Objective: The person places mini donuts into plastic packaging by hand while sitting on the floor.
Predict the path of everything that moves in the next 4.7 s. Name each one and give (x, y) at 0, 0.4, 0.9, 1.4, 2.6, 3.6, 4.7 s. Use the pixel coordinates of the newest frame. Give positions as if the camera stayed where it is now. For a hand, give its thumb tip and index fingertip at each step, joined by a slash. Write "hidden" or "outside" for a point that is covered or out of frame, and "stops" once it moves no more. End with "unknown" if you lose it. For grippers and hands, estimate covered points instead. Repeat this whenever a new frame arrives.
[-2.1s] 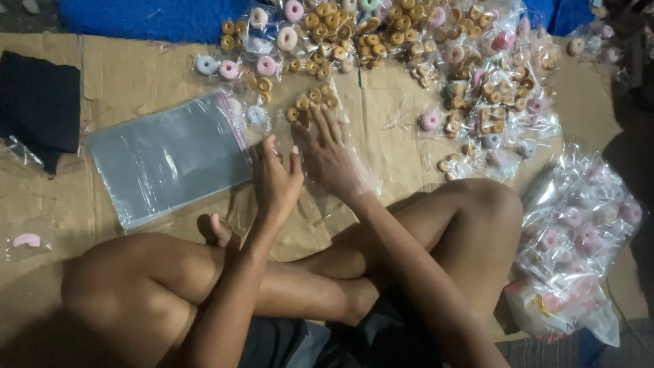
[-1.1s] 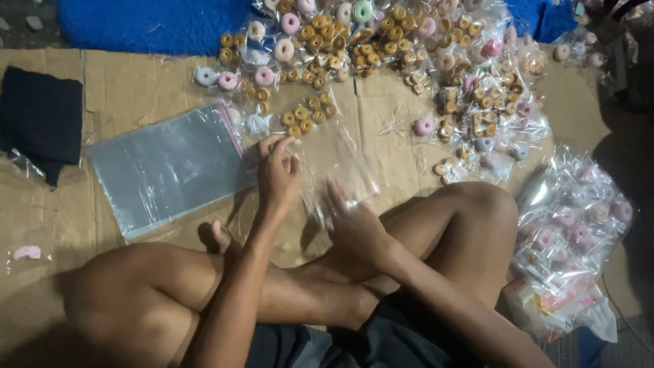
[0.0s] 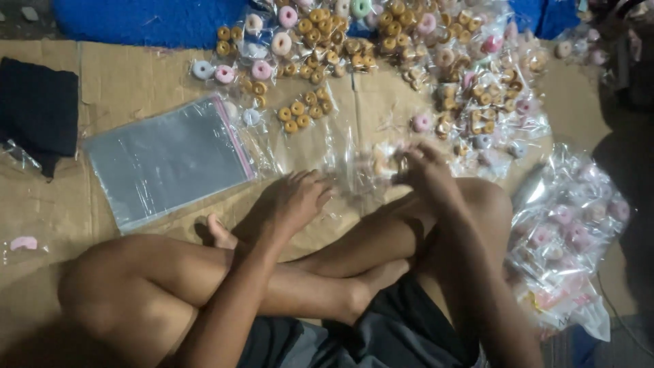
large clear packaging bag with donuts: (315, 153) (314, 149) (313, 150) (315, 145) (315, 144) (329, 135) (327, 134)
small packet of brown mini donuts: (382, 164) (351, 206) (339, 167) (327, 141) (325, 120) (334, 114) (334, 114)
small packet of brown mini donuts: hidden hidden hidden hidden hidden (460, 131) (321, 181)
left hand: (334, 191)/(328, 193) (325, 188)/(320, 190) (342, 183)/(338, 185) (316, 183)/(301, 155) (313, 189)/(301, 156) (326, 199)/(321, 180) (320, 186)/(314, 182)
right hand: (403, 151)/(402, 149) (357, 209)/(346, 201) (333, 187)/(324, 175) (321, 188)/(317, 158) (315, 169)/(323, 136) (449, 134)/(452, 128) (318, 190)/(316, 180)

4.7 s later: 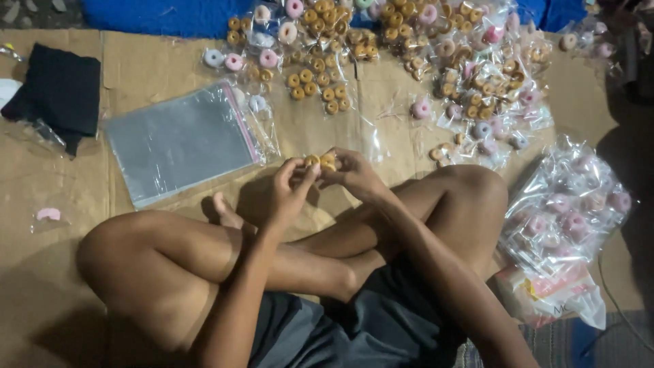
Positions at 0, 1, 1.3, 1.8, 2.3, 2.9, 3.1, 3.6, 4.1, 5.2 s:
small packet of brown mini donuts: (321, 163) (336, 153) (370, 143) (375, 149) (371, 148) (351, 166) (348, 153) (336, 121) (329, 121) (320, 119)
left hand: (319, 167)/(315, 164) (322, 170)/(315, 161) (344, 176)/(336, 156) (337, 167)/(336, 163) (346, 170)/(347, 146) (335, 151)/(345, 133) (335, 149)/(346, 128) (333, 147)/(346, 124) (333, 148)/(347, 127) (320, 140)/(314, 117)
right hand: (318, 171)/(317, 162) (346, 156)/(345, 148) (381, 146)/(383, 135) (383, 157)/(386, 145) (378, 158)/(380, 148) (366, 196)/(355, 168) (361, 194)/(355, 150) (354, 184)/(337, 141) (334, 169)/(326, 135) (326, 163)/(319, 128)

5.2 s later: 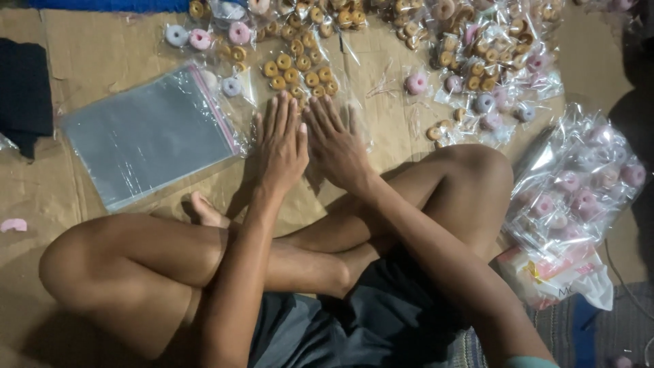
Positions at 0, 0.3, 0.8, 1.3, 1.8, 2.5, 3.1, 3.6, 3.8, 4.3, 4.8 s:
small packet of brown mini donuts: (439, 131) (439, 131) (441, 134) (395, 142) (360, 178) (349, 146) (351, 142) (332, 113) (334, 114) (340, 100) (347, 102)
left hand: (304, 126)/(296, 99) (302, 125)/(298, 98) (312, 140)/(301, 111) (328, 157)/(318, 141) (327, 157)/(322, 156) (325, 148)/(322, 149) (329, 148)/(324, 150) (330, 144)/(326, 145) (329, 144)/(326, 145) (335, 150)/(328, 151) (307, 134)/(300, 104)
right hand: (313, 150)/(303, 112) (358, 189)/(350, 161) (429, 134)/(445, 120) (400, 132)/(407, 112) (362, 163)/(363, 158) (359, 132)/(362, 134) (359, 142)/(370, 142) (338, 141)/(341, 114) (347, 153)/(344, 127) (336, 157)/(331, 119) (332, 166)/(336, 115)

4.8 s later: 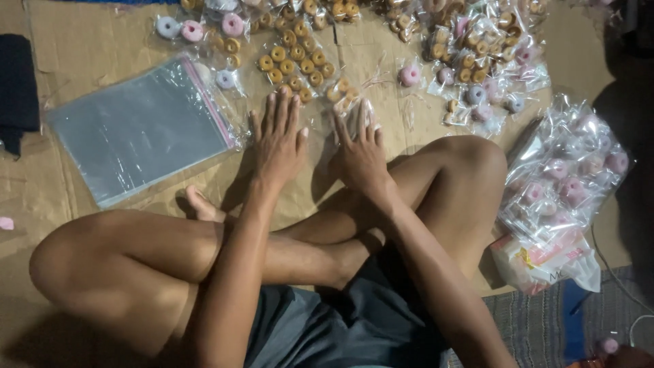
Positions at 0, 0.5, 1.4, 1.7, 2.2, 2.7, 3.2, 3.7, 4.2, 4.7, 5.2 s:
small packet of brown mini donuts: (456, 112) (456, 119) (363, 156) (337, 134) (319, 120) (313, 115) (309, 111) stops
small packet of brown mini donuts: hidden hidden hidden hidden hidden hidden hidden hidden (477, 70) (445, 77) (341, 153)
left hand: (303, 126)/(295, 97) (335, 156)/(327, 126) (328, 141)/(326, 144) (329, 138)/(328, 139) (293, 121)/(284, 96) (296, 128)/(296, 98) (304, 128)/(299, 99) (304, 125)/(287, 98) (306, 128)/(287, 97) (339, 154)/(327, 128) (323, 138)/(324, 137)
right hand: (328, 158)/(332, 107) (440, 120)/(459, 106) (365, 153)/(367, 139) (333, 140)/(337, 127) (333, 142)/(330, 128) (327, 152)/(314, 118) (330, 154)/(315, 122) (340, 167)/(321, 123) (474, 71)/(496, 67) (444, 82)/(450, 70) (348, 155)/(350, 150)

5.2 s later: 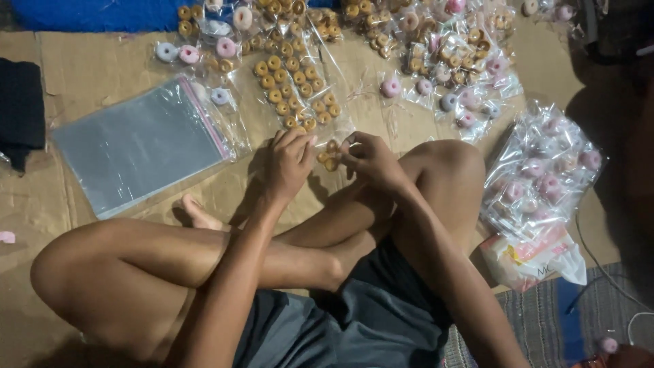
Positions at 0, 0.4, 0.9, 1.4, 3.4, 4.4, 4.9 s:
small packet of brown mini donuts: (330, 155) (329, 140) (340, 131) (339, 136) (313, 136) (316, 138) (318, 140)
small packet of brown mini donuts: hidden hidden hidden hidden hidden (371, 109) (336, 147)
left hand: (313, 142)/(314, 142) (309, 137)/(312, 131) (323, 148)/(315, 134) (297, 151)/(298, 142) (311, 140)/(305, 112) (324, 151)/(325, 139) (320, 137)/(327, 126)
right hand: (336, 156)/(338, 152) (343, 140)/(344, 134) (351, 131)/(351, 130) (352, 132)/(351, 132) (383, 127)/(403, 145) (383, 106)/(393, 97) (347, 148)/(346, 138)

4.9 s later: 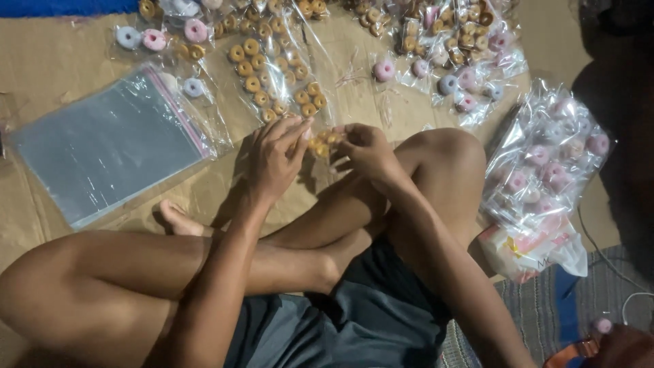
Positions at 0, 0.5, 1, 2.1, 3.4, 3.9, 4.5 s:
large clear packaging bag with donuts: (286, 90) (282, 89) (286, 93) (284, 104) (278, 106) (276, 101) (271, 106)
small packet of brown mini donuts: (324, 143) (326, 127) (325, 120) hidden hidden hidden hidden
left hand: (306, 135)/(313, 121) (306, 136)/(314, 120) (316, 147)/(317, 133) (259, 132)/(256, 122) (237, 115)/(239, 107) (234, 119)/(234, 113) (244, 142)/(239, 139)
right hand: (337, 145)/(336, 133) (338, 150)/(340, 128) (322, 167)/(320, 133) (340, 149)/(343, 151) (328, 149)/(343, 151) (329, 154)/(339, 153) (273, 85)/(274, 72)

